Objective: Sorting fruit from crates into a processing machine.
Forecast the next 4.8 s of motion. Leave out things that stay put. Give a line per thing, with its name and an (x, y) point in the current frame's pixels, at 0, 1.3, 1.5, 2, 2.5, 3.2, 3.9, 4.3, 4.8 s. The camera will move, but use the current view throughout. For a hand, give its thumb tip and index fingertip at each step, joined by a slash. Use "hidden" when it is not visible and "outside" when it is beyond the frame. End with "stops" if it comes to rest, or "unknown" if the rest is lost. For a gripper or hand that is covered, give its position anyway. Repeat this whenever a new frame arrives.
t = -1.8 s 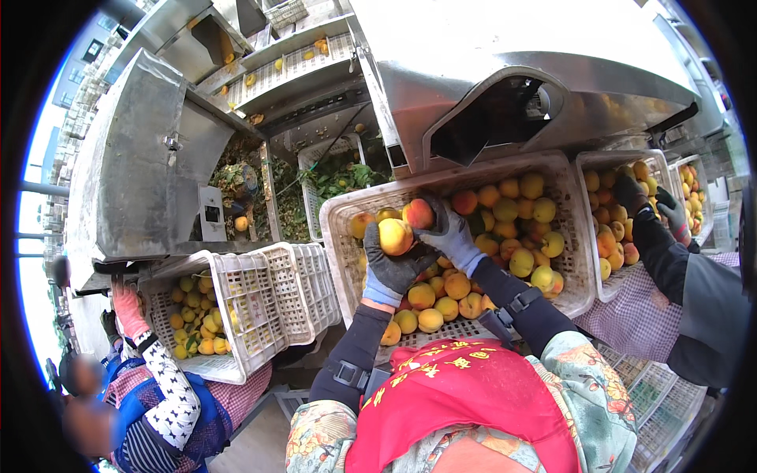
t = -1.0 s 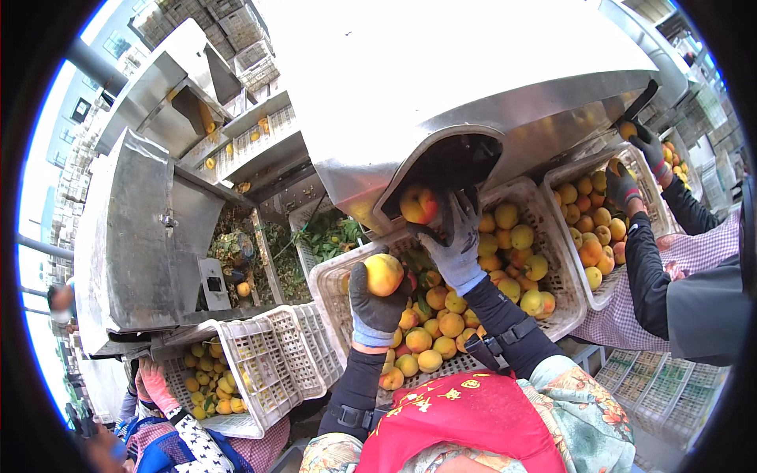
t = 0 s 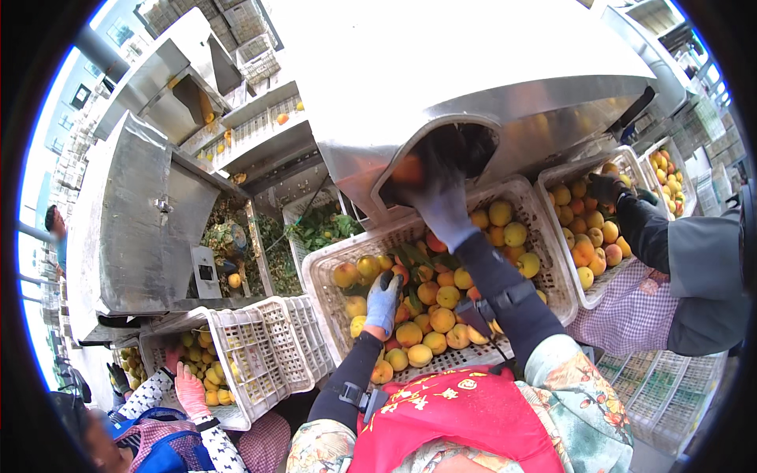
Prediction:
large yellow-orange peach: hidden hidden (499, 243) (435, 251) (425, 226) hidden hidden hidden hidden
yellow peach: hidden (434, 286) (440, 305) (419, 304) (410, 271) (399, 254) (402, 156) hidden hidden
left hand: (401, 274)/(396, 270) (433, 289)/(437, 275) (439, 292)/(449, 281) (410, 282)/(424, 260) (413, 265)/(401, 226) (383, 258)/(389, 233) (441, 343)/(442, 312) (413, 293)/(414, 296) (407, 276)/(415, 260)
right hand: (397, 188)/(426, 144) (496, 236)/(504, 225) (495, 249)/(502, 237) (444, 267)/(439, 237) (415, 257)/(441, 197) (407, 161)/(434, 122) (398, 179)/(418, 131) (430, 289)/(431, 266) (430, 280)/(433, 248)

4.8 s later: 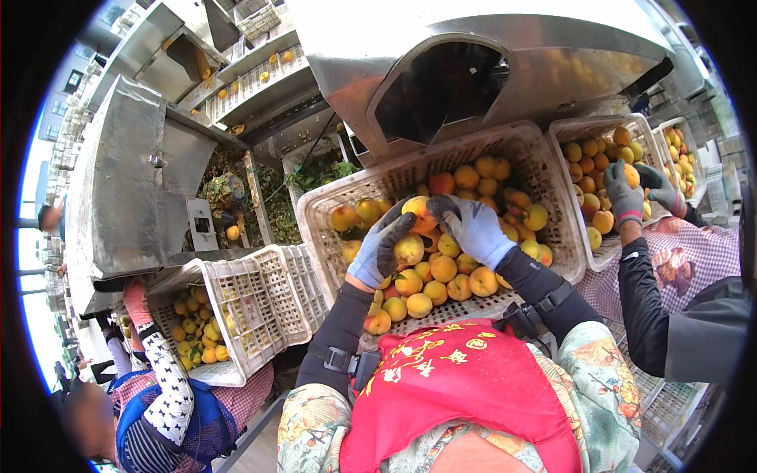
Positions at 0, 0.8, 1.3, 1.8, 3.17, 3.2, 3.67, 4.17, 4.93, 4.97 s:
orange peach: (419, 214) (418, 137) hidden hidden hidden hidden hidden hidden hidden hidden
yellow peach: (408, 250) (387, 213) (412, 180) (418, 78) hidden hidden hidden hidden hidden hidden
yellow peach with leaf: hidden hidden hidden hidden (436, 187) (430, 186) (431, 206) (432, 155) hidden hidden
left hand: (409, 216)/(418, 201) (395, 216)/(390, 189) (393, 180)/(399, 164) (429, 234)/(415, 215) (401, 203)/(418, 191) (400, 200)/(420, 191) (417, 215)/(416, 192) (397, 187)/(410, 178) (455, 289)/(441, 261) (454, 288)/(440, 260)
right hand: (433, 223)/(438, 190) (421, 158)/(434, 110) (405, 213)/(420, 146) (424, 116)/(441, 73) (463, 196)/(455, 196) (458, 200)/(454, 199) (440, 242)/(432, 225) (418, 184)/(442, 133) (465, 236)/(462, 220) (466, 236)/(462, 220)

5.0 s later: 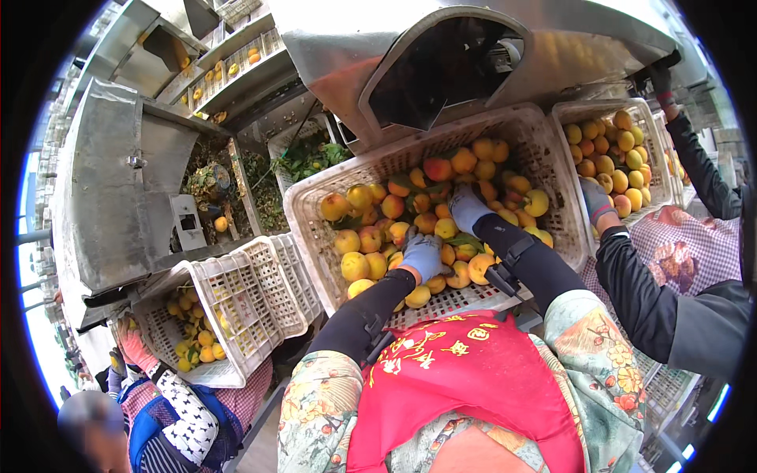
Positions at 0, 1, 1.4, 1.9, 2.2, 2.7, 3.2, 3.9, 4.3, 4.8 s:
yellow-orange peach: hidden (423, 184) (411, 117) (398, 75) hidden hidden hidden hidden hidden hidden
large yellow-orange peach: hidden (369, 174) (361, 182) (392, 178) (396, 176) (412, 140) hidden hidden hidden hidden
yellow peach with red blush: hidden hidden hidden hidden hidden hidden hidden (434, 195) (429, 169) (399, 64)
large red-orange peach: hidden hidden hidden hidden hidden hidden hidden (394, 209) (362, 202) (379, 183)
left hand: (451, 271)/(436, 242) (336, 194)/(384, 163) (338, 198)/(373, 169) (373, 193)/(387, 166) (367, 174)/(402, 159) (382, 151)/(397, 130) (411, 278)/(409, 250) (368, 205)/(407, 190) (341, 202)/(365, 176) (345, 183)/(373, 166)
right hand: (461, 216)/(457, 199) (418, 215)/(433, 144) (425, 141)/(425, 81) (408, 99)/(423, 44) (396, 211)/(406, 132) (400, 173)/(435, 101) (421, 136)/(424, 110) (437, 220)/(437, 169) (414, 202)/(438, 132) (393, 90)/(430, 41)

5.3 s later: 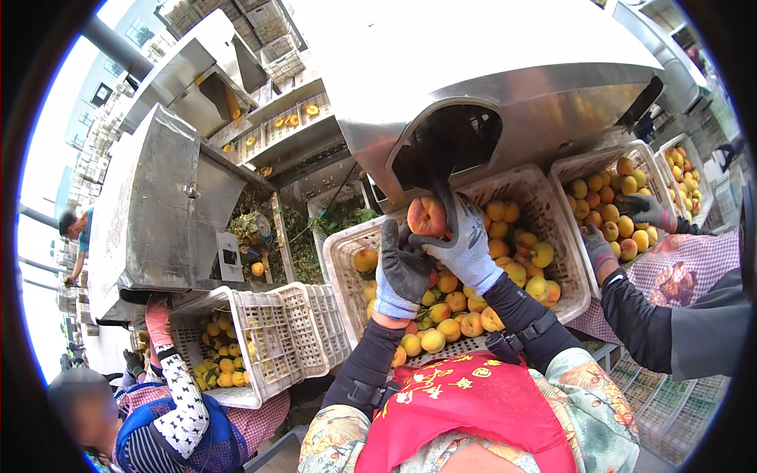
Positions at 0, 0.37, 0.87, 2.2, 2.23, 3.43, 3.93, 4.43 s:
large red-orange peach: (428, 218) (424, 140) hidden hidden hidden hidden hidden hidden
golden yellow peach: hidden hidden hidden (501, 297) (492, 296) (438, 193) hidden hidden
red and yellow peach: hidden hidden hidden hidden hidden (405, 263) (397, 245) (412, 229)
left hand: (396, 231)/(412, 221) (433, 284)/(423, 259) (455, 285)/(450, 268) (483, 328)/(484, 297) (477, 325)/(477, 295) (385, 239)/(405, 228) (378, 235)/(406, 229) (389, 222)/(421, 215)
right hand: (416, 244)/(439, 186) (421, 161)/(442, 122) (504, 292)/(509, 257) (525, 273)/(519, 271) (525, 270)/(514, 267) (423, 217)/(458, 169) (410, 195)/(432, 141) (409, 263)/(424, 201)

